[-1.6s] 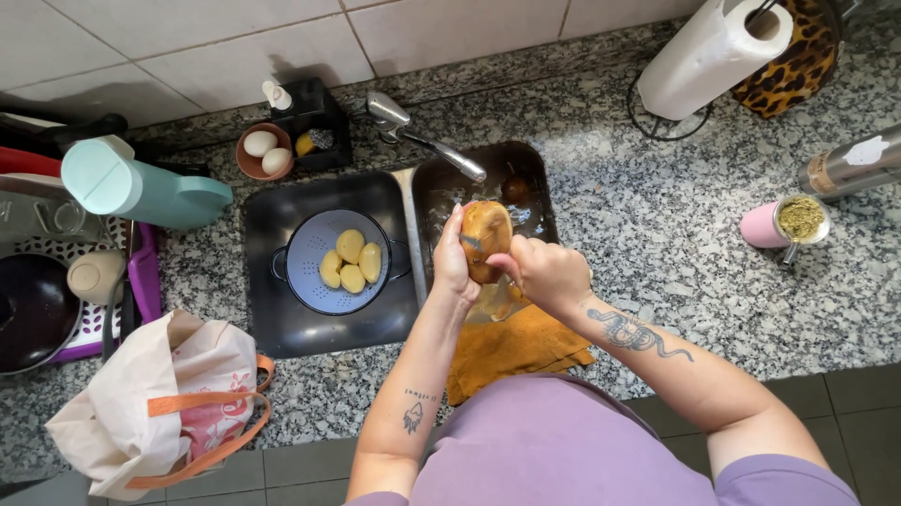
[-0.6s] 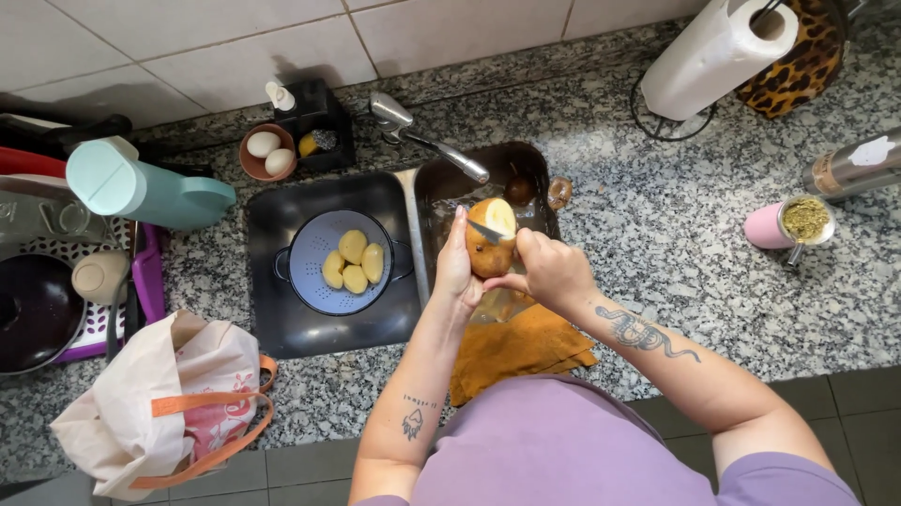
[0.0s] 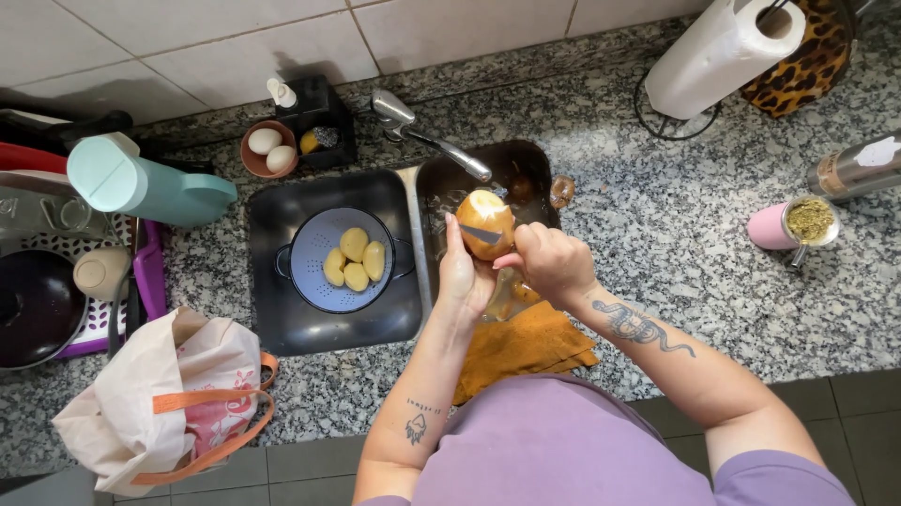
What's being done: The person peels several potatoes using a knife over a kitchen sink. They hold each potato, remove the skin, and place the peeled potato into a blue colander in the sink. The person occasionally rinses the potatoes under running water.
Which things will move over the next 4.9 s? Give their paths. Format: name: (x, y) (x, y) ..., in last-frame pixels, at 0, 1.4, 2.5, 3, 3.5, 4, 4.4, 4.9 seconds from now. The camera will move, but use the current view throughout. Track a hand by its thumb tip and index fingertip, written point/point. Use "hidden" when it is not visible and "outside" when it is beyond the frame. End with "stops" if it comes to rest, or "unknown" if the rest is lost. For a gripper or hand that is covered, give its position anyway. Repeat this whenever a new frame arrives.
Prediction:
large potato: (484, 225) (491, 215) (488, 212) (483, 210) (478, 210) (478, 229) (499, 248) (496, 241)
paring knife: (484, 235) (504, 190) (487, 203) (466, 228) (496, 220) (524, 212) (515, 209) (501, 206)
left hand: (451, 209)/(481, 209) (512, 230)/(465, 204) (506, 213)/(464, 193) (470, 216)/(457, 196) (451, 223)/(457, 200) (486, 233)/(460, 202) (503, 264)/(488, 215) (503, 250)/(483, 207)
right hand: (495, 266)/(527, 250) (514, 222)/(538, 223) (496, 262)/(530, 230) (494, 253)/(524, 244) (484, 253)/(517, 256) (531, 208)/(527, 251) (493, 287)/(536, 243) (505, 262)/(537, 243)

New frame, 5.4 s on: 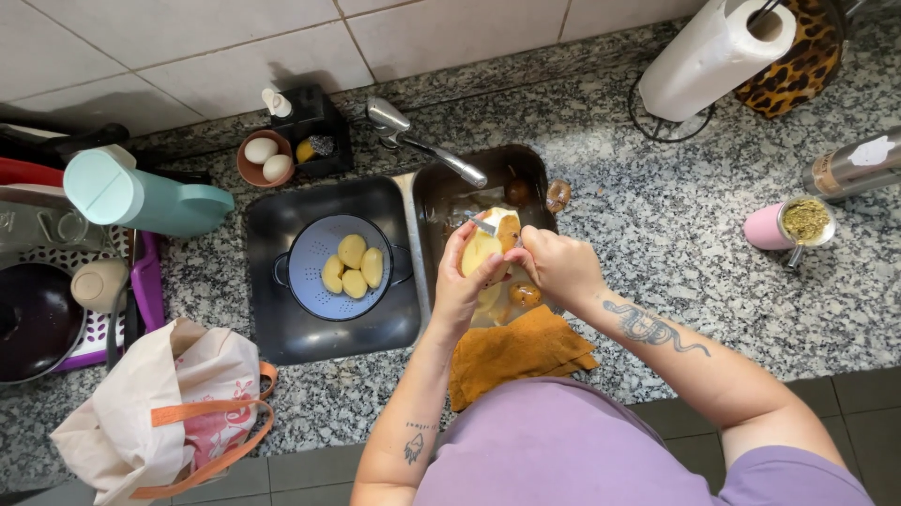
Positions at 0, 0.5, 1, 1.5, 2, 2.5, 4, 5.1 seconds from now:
paring knife: (487, 228) (519, 198) (499, 208) (476, 238) (495, 235) (483, 237) (482, 225) hidden
left hand: (502, 253)/(478, 213) (446, 246)/(476, 213) (465, 234)/(478, 209) (458, 234)/(463, 208) (498, 276)/(475, 207) (501, 255)/(450, 219) (465, 220)/(509, 231) (428, 217)/(464, 208)
right hand: (506, 257)/(531, 251) (503, 266)/(531, 242) (490, 266)/(529, 247) (490, 260)/(520, 251) (491, 288)/(530, 262) (500, 263)/(531, 259) (498, 262)/(522, 241) (502, 253)/(505, 270)

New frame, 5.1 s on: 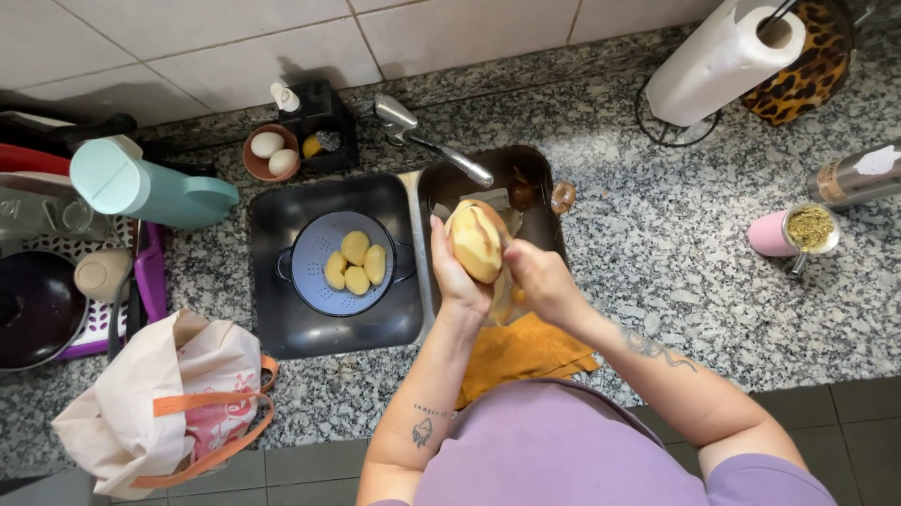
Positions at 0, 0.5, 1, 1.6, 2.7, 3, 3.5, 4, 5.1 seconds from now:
large potato: (477, 240) (492, 271) (486, 256) (477, 260) (499, 284) (496, 284) (492, 269) (500, 267) (489, 252)
paring knife: hidden (501, 225) (475, 242) (506, 219) (505, 246) (503, 246) (491, 235) (488, 234) (480, 223)
left hand: (433, 216)/(469, 208) (487, 234)/(498, 227) (473, 226)/(486, 223) (460, 234)/(484, 222) (496, 255)/(512, 252) (491, 252)/(504, 246) (504, 276)/(503, 228) (506, 260)/(508, 227) (444, 221)/(482, 208)
right hand: (507, 254)/(509, 270) (487, 324)/(527, 263) (486, 291)/(518, 271) (494, 286)/(522, 251) (513, 320)/(545, 267) (515, 314)/(541, 262) (502, 300)/(531, 263) (510, 287)/(541, 257) (479, 312)/(526, 259)

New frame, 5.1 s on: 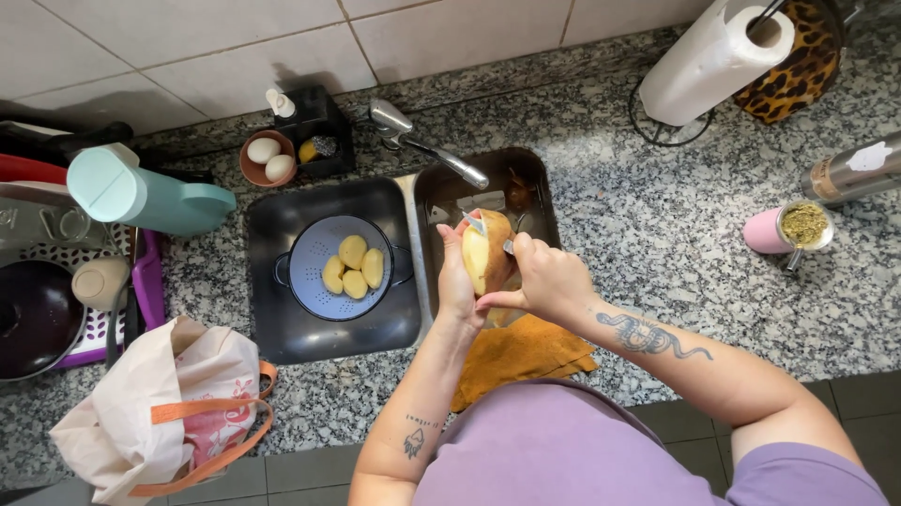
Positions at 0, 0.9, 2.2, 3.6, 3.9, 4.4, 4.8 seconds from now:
large potato: (486, 252) (469, 251) (486, 259) (469, 245) (464, 243) (477, 256) (484, 263)
paring knife: (477, 224) (499, 227) (489, 224) (464, 250) (455, 266) (506, 214) (493, 219)
left hand: (441, 222)/(479, 208) (442, 228)/(447, 219) (467, 236)/(479, 215) (442, 234)/(442, 217) (435, 231)/(437, 216) (455, 235)/(468, 214) (468, 229)/(471, 220)
right hand: (477, 312)/(523, 259) (497, 237)/(503, 263) (494, 290)/(529, 254) (478, 287)/(504, 268) (473, 285)/(500, 278) (492, 290)/(519, 250) (482, 316)/(519, 252)

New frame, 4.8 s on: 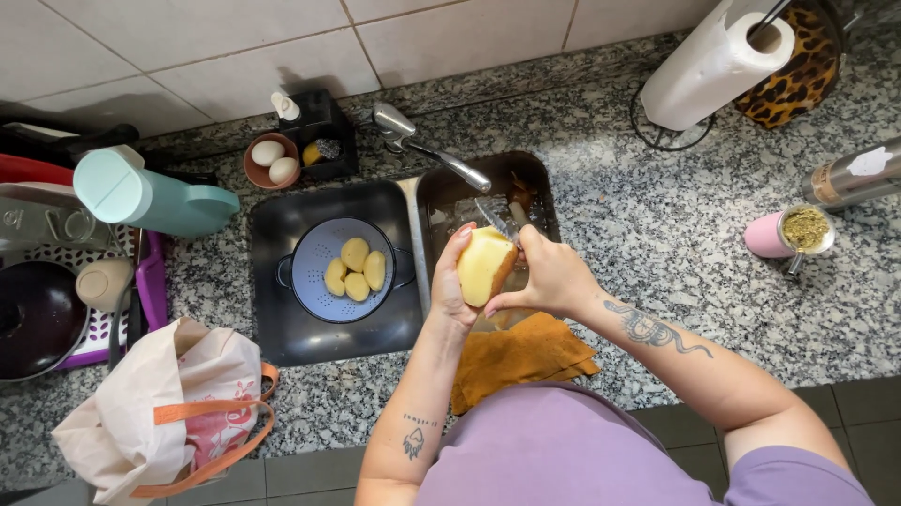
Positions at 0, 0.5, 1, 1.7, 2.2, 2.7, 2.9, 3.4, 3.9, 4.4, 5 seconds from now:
large potato: (486, 266) (475, 253) (458, 245) (480, 270) (478, 262) (467, 259) (463, 265) (484, 273) (470, 294) (481, 316) (479, 288)
paring knife: (496, 222) (475, 243) (467, 256) (487, 224) (477, 217) (460, 243) (455, 259) (503, 219) (499, 257) (481, 264) (465, 279)
left hand: (470, 231)/(473, 223) (454, 229)/(457, 222) (429, 225)/(445, 217) (475, 251)/(473, 234) (468, 239)/(466, 227) (447, 245)/(447, 236) (439, 252)/(441, 238) (432, 258)/(473, 240) (435, 271)/(461, 250) (470, 280)/(494, 252) (463, 257)/(481, 236)
right hand: (484, 318)/(521, 255) (476, 297)/(507, 266) (478, 272)/(488, 285) (483, 326)/(514, 249) (476, 308)/(510, 251) (471, 301)/(498, 269) (469, 302)/(487, 262) (492, 287)/(513, 258) (502, 355)/(512, 292) (494, 382)/(517, 292) (489, 343)/(521, 292)

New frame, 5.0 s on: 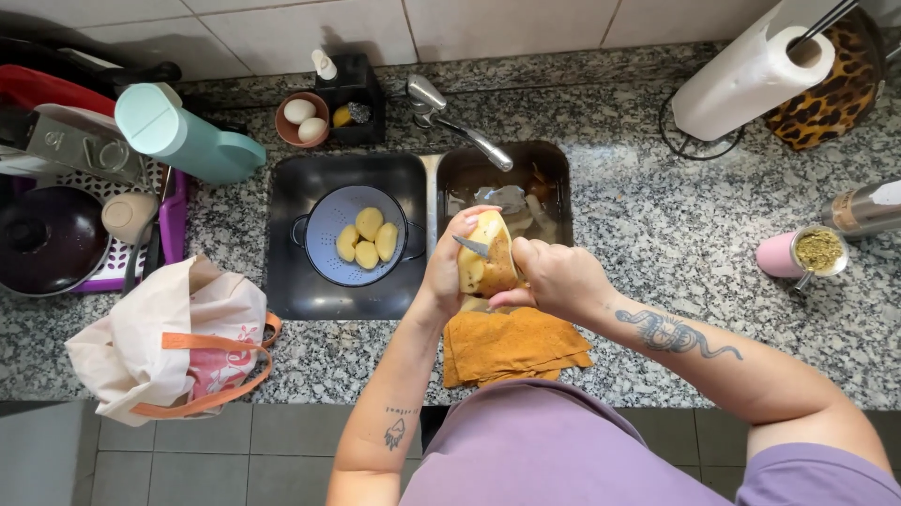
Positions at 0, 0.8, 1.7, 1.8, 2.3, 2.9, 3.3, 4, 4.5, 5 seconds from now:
large potato: (487, 254) (469, 234) (478, 235) (481, 238) (485, 239) (469, 231) (466, 229) (483, 244) (467, 236) (480, 257)
paring knife: (474, 246) (488, 211) (505, 228) (510, 227) (534, 209) (489, 205) (509, 204) (477, 235) (492, 226) (491, 233)
left hand: (476, 221)/(496, 205) (444, 215)/(437, 198) (464, 211)/(463, 204) (469, 214)/(469, 200) (483, 225)/(474, 207) (468, 212)/(459, 201) (424, 203)/(448, 197) (459, 211)/(477, 207) (443, 209)/(468, 211) (462, 221)/(474, 211)
right hand: (490, 311)/(527, 266) (489, 265)/(524, 249) (488, 285)/(524, 260) (489, 280)/(530, 257) (482, 282)/(534, 248) (479, 260)/(515, 250) (489, 250)/(507, 253) (483, 286)/(519, 242) (492, 242)/(518, 252) (485, 304)/(520, 258)

